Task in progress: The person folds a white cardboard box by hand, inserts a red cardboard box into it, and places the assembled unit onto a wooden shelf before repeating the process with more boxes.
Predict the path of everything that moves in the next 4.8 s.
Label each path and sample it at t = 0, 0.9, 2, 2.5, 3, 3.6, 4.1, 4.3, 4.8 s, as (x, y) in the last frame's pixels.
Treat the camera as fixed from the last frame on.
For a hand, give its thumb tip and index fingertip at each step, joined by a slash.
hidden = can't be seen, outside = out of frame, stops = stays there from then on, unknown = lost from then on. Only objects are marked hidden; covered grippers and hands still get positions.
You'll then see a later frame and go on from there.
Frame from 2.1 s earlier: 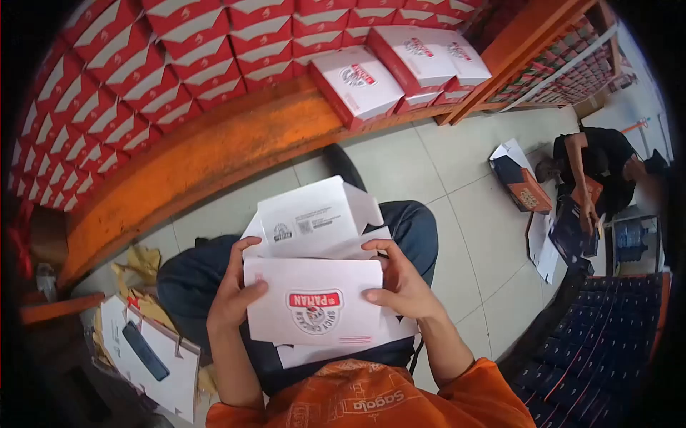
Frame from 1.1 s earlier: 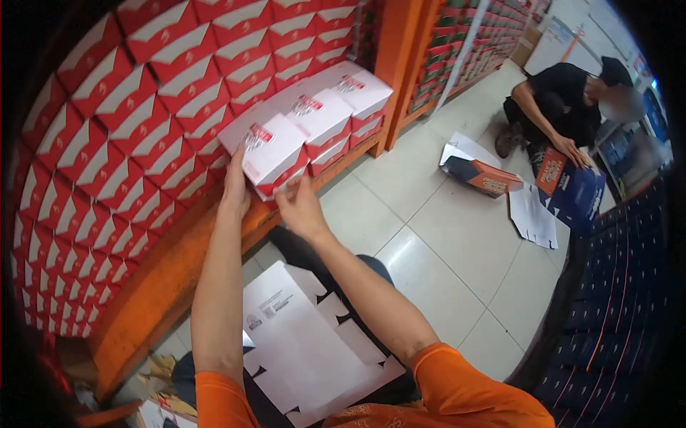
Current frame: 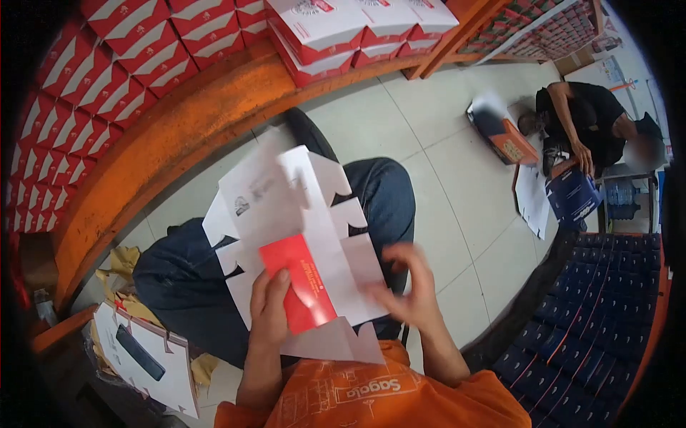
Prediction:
red and white cardboard food box: (300, 262) (299, 220) hidden hidden hidden (318, 262) (288, 306) (269, 298) (276, 267)
left hand: (284, 270)/(299, 261) (353, 268)/(342, 230) unknown
right hand: (373, 278)/(387, 253) (371, 268)/(373, 251) unknown

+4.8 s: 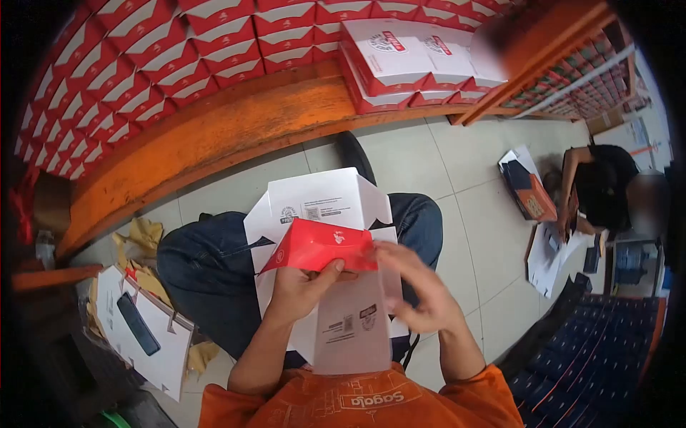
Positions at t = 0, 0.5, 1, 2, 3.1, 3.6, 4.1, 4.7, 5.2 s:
red and white cardboard food box: (332, 273) (324, 283) (294, 302) (349, 293) (324, 84) stops
red and white cardboard food box: (319, 209) (319, 209) (319, 209) (319, 209) (319, 209) (337, 253) (330, 270) (342, 228) (344, 281)
left hand: (344, 266)/(340, 246) (232, 317)/(261, 288) (240, 307)/(270, 248) (340, 326)/(344, 241) (326, 117)/(297, 81) (392, 286)/(354, 238) (323, 284)/(331, 273) (391, 315)/(391, 281) (320, 328)/(307, 332)
right hand: (382, 297)/(376, 259) (368, 297)/(368, 241) (352, 248)/(351, 247) (375, 309)/(365, 269) (376, 130)/(380, 138) (388, 312)/(389, 288) (399, 298)/(411, 278) (389, 300)/(409, 287) (353, 327)/(352, 298)

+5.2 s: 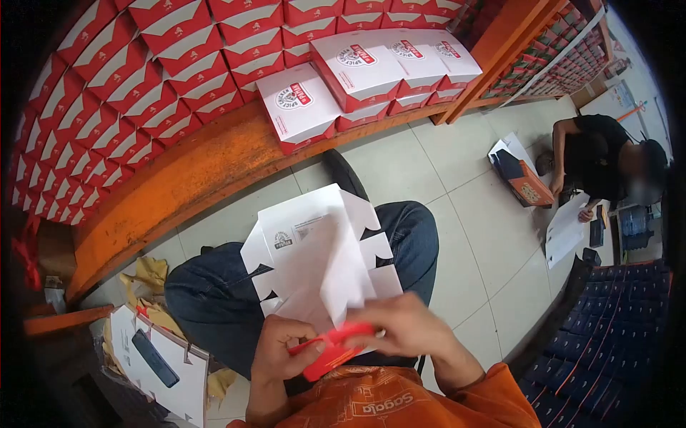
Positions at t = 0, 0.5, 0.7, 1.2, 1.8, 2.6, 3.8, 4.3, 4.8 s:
red and white cardboard food box: (338, 300) (337, 295) (329, 293) (327, 290) (305, 313) (304, 284) (282, 332) (303, 325) (305, 312)
left hand: (322, 345)/(311, 349) (329, 365)/(330, 339) (333, 353)/(335, 342) (332, 335)/(328, 325) (282, 295)/(280, 273) (305, 273)/(300, 258) (268, 323)/(270, 248) (305, 375)/(288, 280) (264, 320)/(245, 277)
right hand: (353, 341)/(348, 314) (349, 352)/(347, 300) (376, 368)/(380, 344) (340, 359)/(330, 329) (328, 379)/(312, 316) (351, 283)/(349, 257) (344, 296)/(344, 275) (340, 370)/(322, 318) (348, 308)/(346, 270)

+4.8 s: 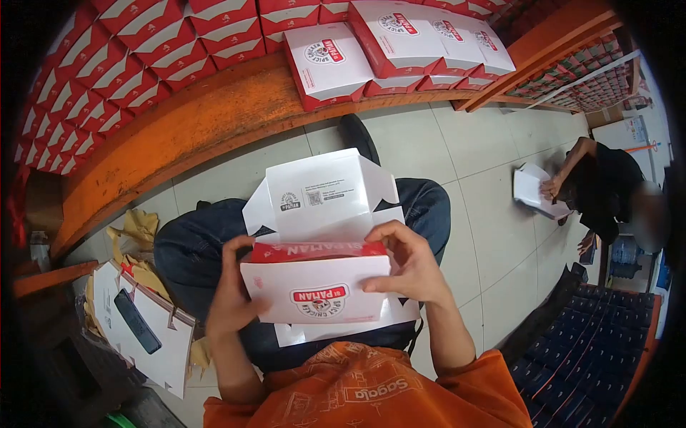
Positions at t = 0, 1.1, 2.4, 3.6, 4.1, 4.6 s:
red and white cardboard food box: (316, 284) (337, 44) stops
red and white cardboard food box: (322, 214) (322, 214) (334, 302) (412, 190) (319, 295) (334, 273)
left hand: (268, 290)/(249, 239) (396, 260)/(368, 208) (372, 285)/(377, 288) (387, 318)/(399, 262) (280, 294)/(274, 307) (269, 341)/(264, 312)
right hand: (363, 283)/(365, 241) (436, 225)/(442, 214) unknown

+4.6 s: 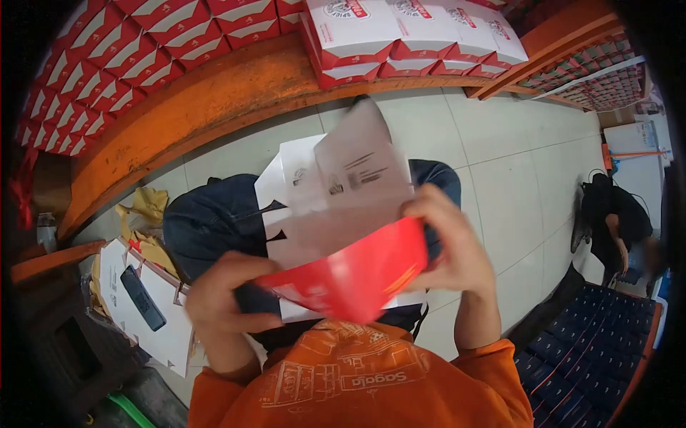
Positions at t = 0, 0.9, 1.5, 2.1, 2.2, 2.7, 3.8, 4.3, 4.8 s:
red and white cardboard food box: (348, 230) (343, 241) (316, 247) (337, 237) (340, 231) (341, 242) (268, 252) (278, 51) (278, 58)
red and white cardboard food box: (281, 193) (281, 193) (281, 193) (281, 193) (281, 193) (281, 193) (281, 193) (281, 193) (354, 216)
left hand: (276, 310)/(273, 280) (349, 296)/(349, 284) (301, 230)/(297, 203) (339, 214)/(336, 201) (338, 220)/(337, 207) (269, 277)/(296, 259) (202, 232)/(235, 197) (253, 77)/(244, 75) (408, 258)/(390, 220)
right hand: (389, 292)/(383, 216) (362, 295)/(359, 255) (348, 311)/(347, 260) (376, 253)/(369, 214) (370, 267)/(363, 224) (378, 257)/(376, 192) (319, 278)/(319, 230) (389, 161)/(410, 141) (418, 267)/(408, 252)

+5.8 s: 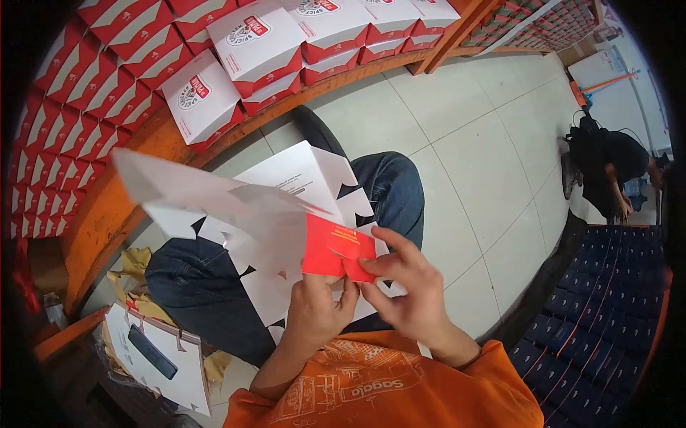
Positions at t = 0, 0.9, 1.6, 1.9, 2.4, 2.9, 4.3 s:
red and white cardboard food box: (273, 225) (229, 283) (239, 271) (236, 280) (243, 254) (254, 265) (226, 286)
left hand: (354, 282)/(328, 248) (257, 308)/(257, 313) (267, 316)/(261, 320) (253, 304)/(248, 318) (245, 345)/(242, 332) (298, 316)/(298, 308) (230, 266)/(225, 243)
right hand: (361, 282)/(369, 263) (301, 321)/(287, 296) (313, 311)/(288, 247) (281, 289)/(290, 260) (339, 293)/(304, 233) (322, 335)/(325, 318) (304, 349)/(282, 297)

